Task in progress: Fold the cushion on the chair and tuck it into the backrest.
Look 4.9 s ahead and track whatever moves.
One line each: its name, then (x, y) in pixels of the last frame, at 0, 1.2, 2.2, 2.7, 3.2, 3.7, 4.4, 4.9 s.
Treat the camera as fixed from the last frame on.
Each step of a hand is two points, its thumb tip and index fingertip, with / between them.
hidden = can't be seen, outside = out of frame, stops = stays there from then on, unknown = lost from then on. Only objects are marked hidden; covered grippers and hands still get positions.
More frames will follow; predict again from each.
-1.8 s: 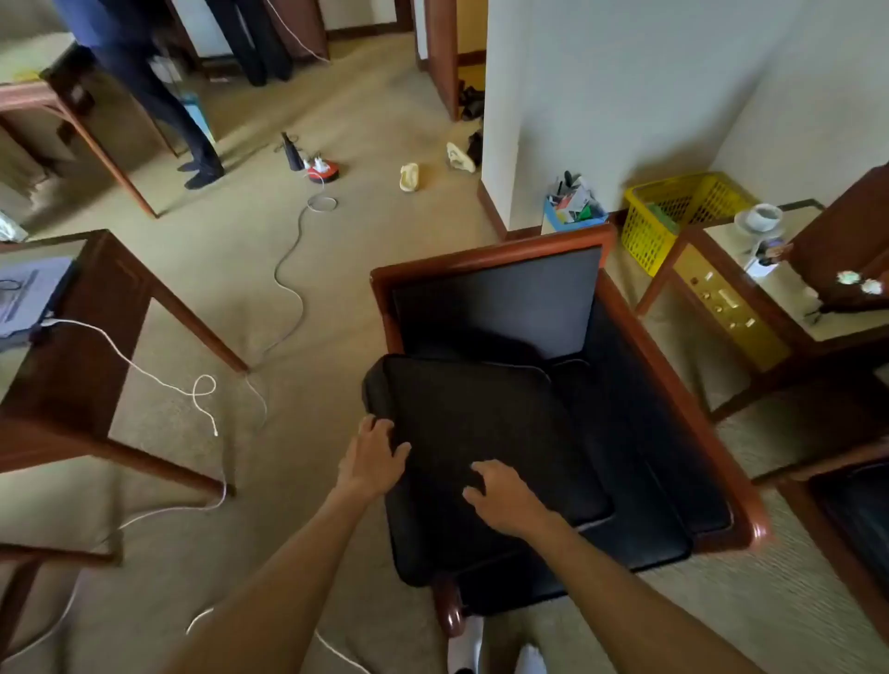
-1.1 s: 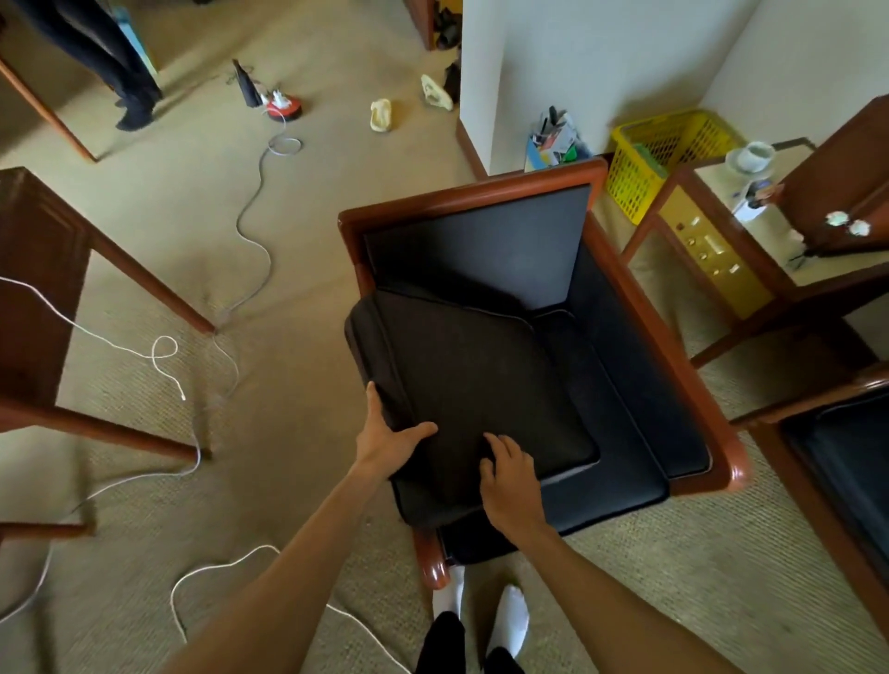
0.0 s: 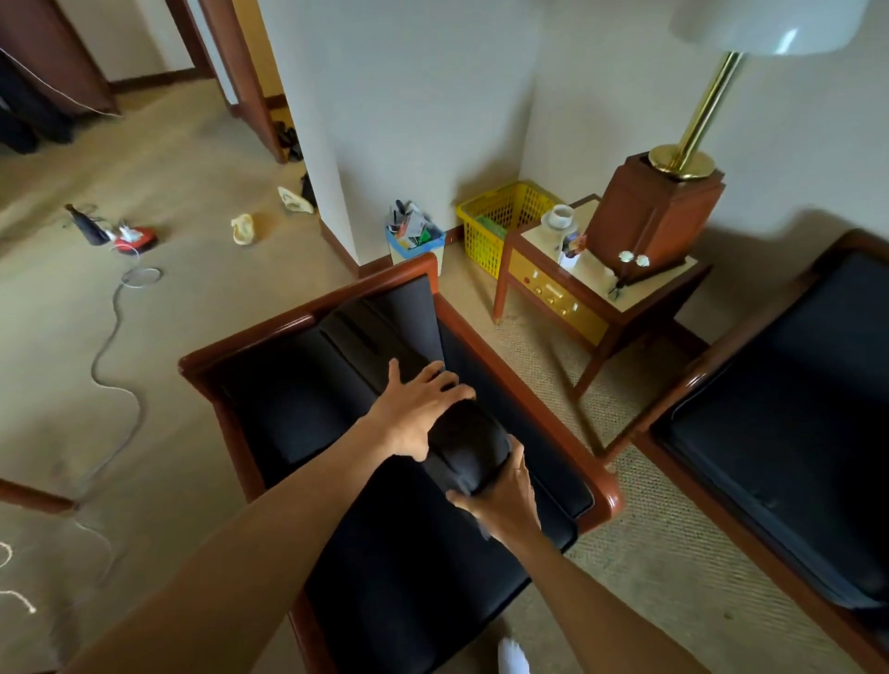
black chair back cushion: (414, 396) (427, 429) (428, 462) (404, 421) (377, 373) (376, 384) (363, 364) (360, 362)
left hand: (420, 451)/(471, 392) (363, 438)/(363, 357) (403, 509)/(384, 430) (375, 463)/(361, 399) (355, 414)/(338, 360) (360, 442)/(336, 379) (338, 409)/(320, 358) (333, 414)/(313, 351)
right hand: (444, 497)/(497, 439) (476, 466)/(482, 407) (474, 480)/(445, 412) (452, 426)/(424, 379) (429, 378)/(400, 337) (424, 397)/(402, 345) (419, 370)/(394, 324) (417, 370)/(392, 318)

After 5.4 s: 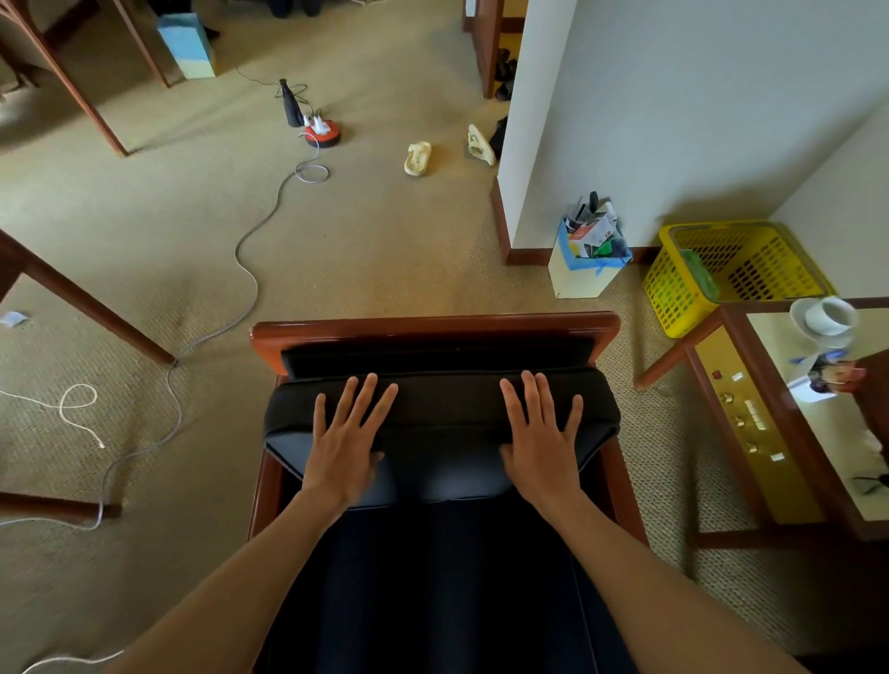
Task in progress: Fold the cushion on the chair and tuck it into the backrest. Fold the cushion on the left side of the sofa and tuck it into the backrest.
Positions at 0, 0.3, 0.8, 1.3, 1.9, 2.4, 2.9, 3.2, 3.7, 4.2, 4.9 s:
black chair back cushion: (442, 434) (444, 422) (443, 425) (454, 497) hidden hidden hidden hidden hidden hidden hidden
left hand: (377, 460)/(387, 386) (383, 429)/(401, 360) (384, 422)/(403, 352) (489, 345)/(489, 302) unknown
right hand: (506, 452)/(511, 384) (505, 427)/(511, 363) (508, 417)/(506, 349) (627, 395)/(616, 331) unknown

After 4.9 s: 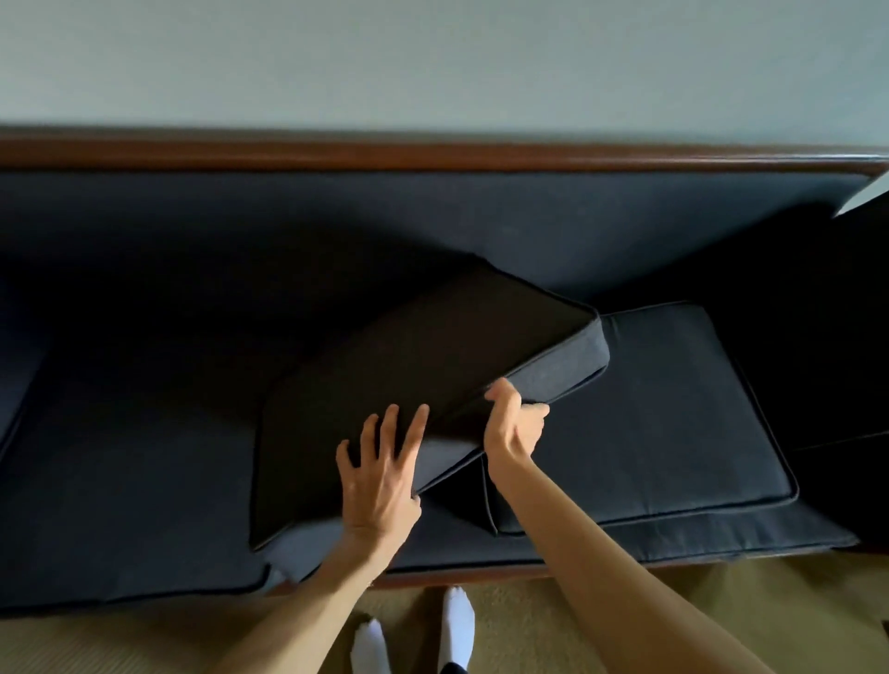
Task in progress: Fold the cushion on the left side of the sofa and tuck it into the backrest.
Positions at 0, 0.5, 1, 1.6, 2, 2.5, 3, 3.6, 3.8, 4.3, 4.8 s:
dark sofa back cushion: (424, 403) (408, 356) (396, 333) (229, 327) (207, 328) (165, 308) (175, 298) (188, 286) (190, 293) (187, 292) (182, 287)
left hand: (414, 522)/(413, 412) (347, 409)/(348, 310) (313, 363)/(318, 270) (20, 326)/(45, 224) outside/(5, 216) outside outside outside outside outside outside
right hand: (490, 390)/(520, 403) (470, 353)/(458, 266) (446, 317)/(438, 241) (178, 296)/(191, 223) (132, 299)/(149, 219) (70, 279)/(95, 210) (96, 273)/(103, 189) (116, 212)/(115, 144) (108, 226)/(114, 162) (106, 209)/(107, 149) (123, 224)/(111, 153)

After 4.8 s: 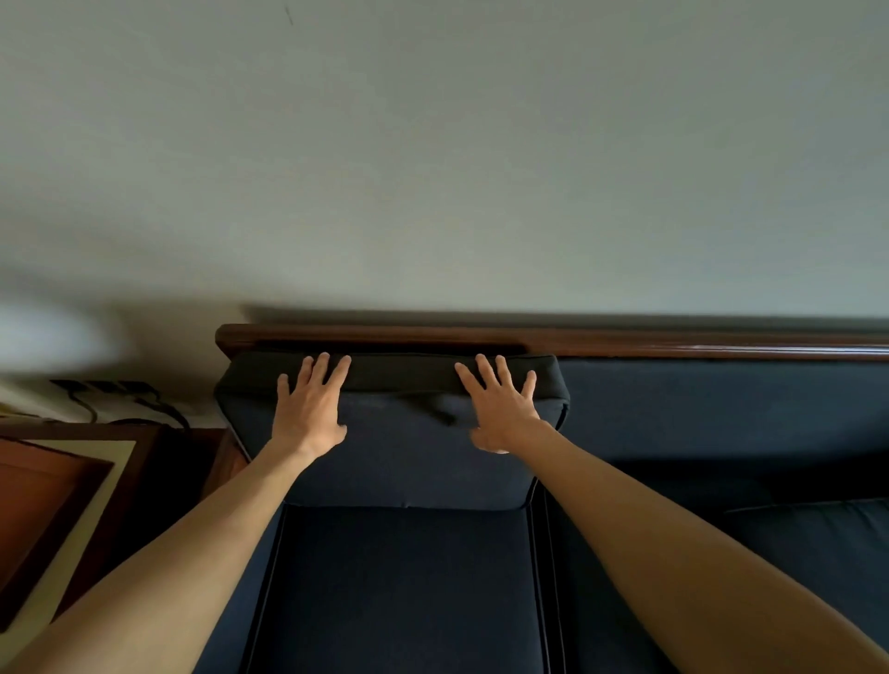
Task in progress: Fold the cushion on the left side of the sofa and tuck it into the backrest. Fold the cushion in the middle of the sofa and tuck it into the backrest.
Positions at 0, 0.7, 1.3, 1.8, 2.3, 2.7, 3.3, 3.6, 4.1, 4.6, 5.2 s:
dark sofa back cushion: (399, 428) (427, 430) stops
dark sofa back cushion: (827, 556) (827, 556) (827, 556) (827, 556) (827, 556) (827, 556) (840, 592) (867, 571) (868, 527) (845, 478) (775, 460)
left hand: (342, 428)/(343, 356) outside/(786, 203) unknown
right hand: (473, 431)/(463, 362) outside unknown

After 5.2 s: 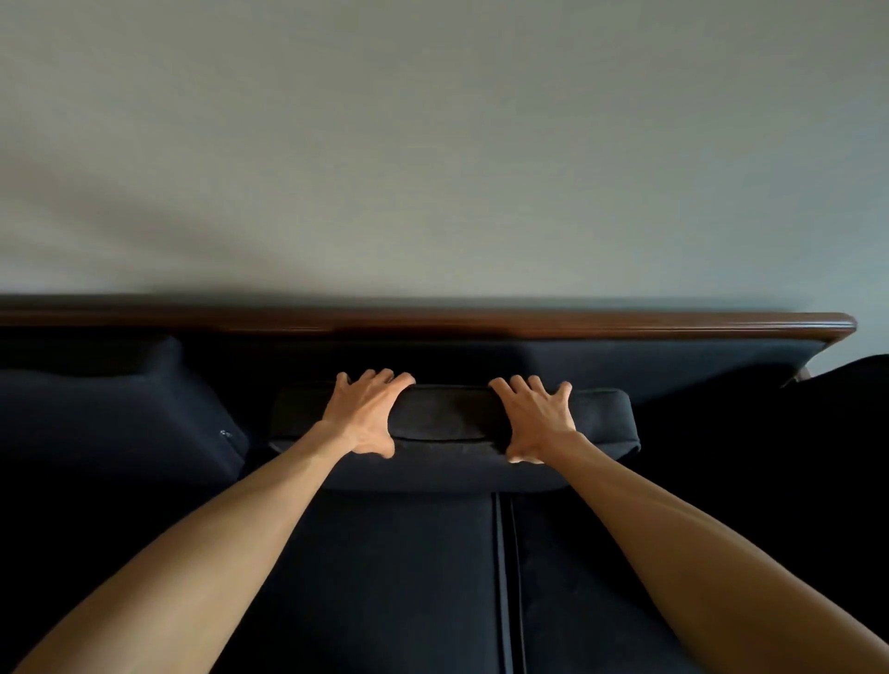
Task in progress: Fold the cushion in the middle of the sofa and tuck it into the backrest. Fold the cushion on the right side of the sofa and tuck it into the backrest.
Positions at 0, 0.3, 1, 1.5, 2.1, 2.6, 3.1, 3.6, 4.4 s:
dark sofa back cushion: (454, 434) (367, 432) (350, 417) (352, 407) (347, 408) (343, 410) (350, 408) stops
dark sofa back cushion: (799, 486) (799, 486) (799, 486) (799, 486) (799, 486) (799, 486) (799, 486) (799, 486) (801, 522)
left hand: (391, 452)/(411, 378) (289, 447)/(316, 374) (267, 418)/(297, 352) (274, 398)/(296, 328) (274, 393)/(298, 322) (307, 401)/(312, 344) (453, 307)/(444, 297) outside outside
right hand: (509, 456)/(494, 382) (413, 450)/(400, 379) (386, 426)/(377, 355) (385, 394)/(388, 329) (383, 389)/(388, 328) (384, 398)/(385, 337) (511, 325)/(507, 313) outside outside

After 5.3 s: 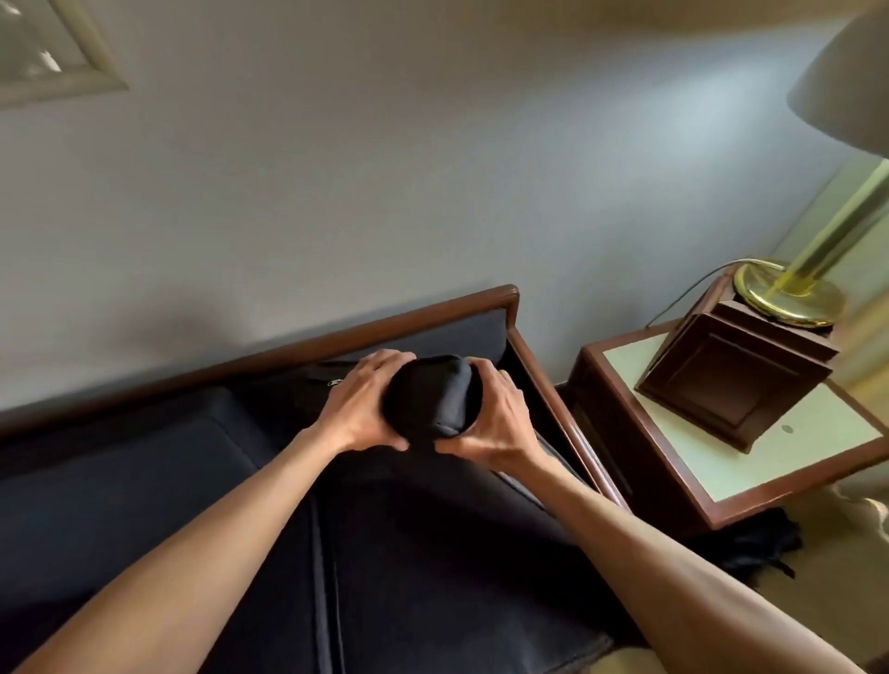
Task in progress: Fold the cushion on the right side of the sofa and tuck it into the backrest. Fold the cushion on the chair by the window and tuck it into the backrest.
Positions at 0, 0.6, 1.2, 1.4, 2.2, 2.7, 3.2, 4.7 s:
dark sofa back cushion: (424, 417) (411, 467) (419, 494) (421, 494) (413, 426) (408, 407) (403, 406) (564, 472)
left hand: (408, 451)/(413, 360) (340, 486)/(311, 390) (301, 573)/(257, 498) (352, 557)/(333, 465) (356, 453)/(354, 390) (352, 416)/(351, 356) (356, 411)/(354, 359) outside
right hand: (434, 441)/(461, 366) (446, 516)/(464, 441) (422, 521)/(409, 451) (438, 520)/(415, 436) (446, 428)/(439, 379) (440, 385)/(436, 341) (436, 377)/(431, 335) outside

